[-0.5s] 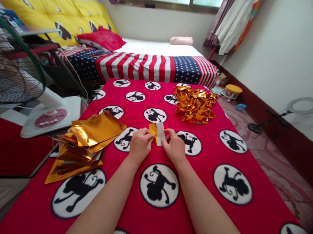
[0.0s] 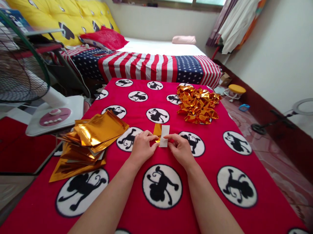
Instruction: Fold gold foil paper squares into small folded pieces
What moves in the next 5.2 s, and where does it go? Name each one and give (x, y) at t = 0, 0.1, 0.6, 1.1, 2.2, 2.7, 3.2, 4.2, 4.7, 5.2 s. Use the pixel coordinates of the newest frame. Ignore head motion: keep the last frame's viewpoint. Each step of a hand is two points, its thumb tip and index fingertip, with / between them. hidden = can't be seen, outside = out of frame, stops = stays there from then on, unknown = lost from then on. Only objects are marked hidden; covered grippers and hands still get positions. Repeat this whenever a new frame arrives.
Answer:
right hand: (170, 143)/(164, 138) (169, 144)/(164, 140) (164, 143)/(161, 144) (163, 144)/(159, 144) (162, 141)/(163, 138) (165, 140)/(162, 137) (165, 140)/(162, 137) (164, 138)/(163, 138) (164, 137)/(163, 137) (172, 138)/(170, 137)

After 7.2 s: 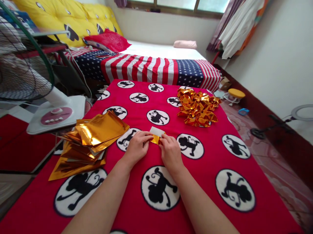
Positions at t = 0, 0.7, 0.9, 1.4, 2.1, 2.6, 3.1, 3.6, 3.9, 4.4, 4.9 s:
left hand: (149, 140)/(156, 139) (152, 140)/(159, 140) (151, 146)/(160, 147) (155, 149)/(162, 148) (156, 149)/(162, 148) (154, 148)/(161, 150) (154, 149)/(160, 145) (156, 145)/(156, 148) (156, 144)/(155, 147) stops
right hand: (162, 143)/(158, 141) (163, 142)/(160, 139) (165, 145)/(160, 144) (166, 142)/(163, 143) (166, 145)/(160, 143) (165, 150)/(160, 137) (162, 148)/(159, 147) (161, 146)/(160, 148) stops

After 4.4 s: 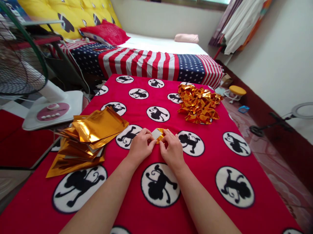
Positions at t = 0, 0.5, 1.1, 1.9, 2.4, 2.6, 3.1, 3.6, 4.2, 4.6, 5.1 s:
left hand: (155, 139)/(154, 143) (154, 139)/(153, 144) (154, 139)/(153, 143) (154, 140)/(157, 139) (154, 139)/(157, 140) (154, 139)/(157, 140) (149, 140)/(154, 140) (148, 140)/(156, 142) (154, 142)/(158, 143) (150, 143)/(159, 141) (156, 143)/(158, 143)
right hand: (162, 142)/(161, 144) (162, 142)/(160, 143) (162, 142)/(159, 140) (162, 142)/(160, 143) (164, 143)/(160, 141) (164, 142)/(159, 140) (165, 138)/(155, 140) (159, 141)/(156, 139) (163, 139)/(160, 140) stops

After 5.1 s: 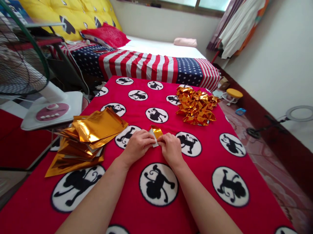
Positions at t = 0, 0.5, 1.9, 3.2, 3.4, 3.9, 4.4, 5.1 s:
left hand: (154, 143)/(157, 143) (156, 144)/(159, 145) (155, 140)/(155, 141) (145, 137)/(150, 138) (146, 137)/(151, 138) (146, 140)/(152, 140) stops

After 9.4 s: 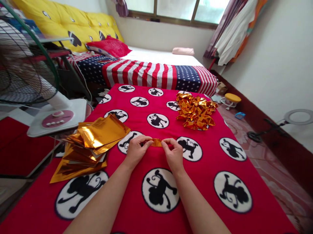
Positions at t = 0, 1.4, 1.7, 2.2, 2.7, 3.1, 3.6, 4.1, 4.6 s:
small folded gold foil paper with white backing: (156, 142) (156, 146) (159, 145) (159, 148) (160, 149) (159, 151) (159, 141) stops
left hand: (152, 141)/(153, 140) (157, 146)/(157, 145) (156, 145)/(156, 143) (158, 146)/(159, 145) (157, 146)/(159, 148) (159, 147)/(159, 152) (153, 140)/(154, 142) (153, 139)/(153, 139) (155, 143)/(154, 137)
right hand: (163, 141)/(162, 144) (159, 146)/(159, 149) (165, 143)/(164, 146) (162, 144)/(161, 147) (164, 144)/(163, 149) (161, 146)/(159, 150) (162, 143)/(161, 147) (166, 141)/(164, 151) (169, 140)/(165, 146)

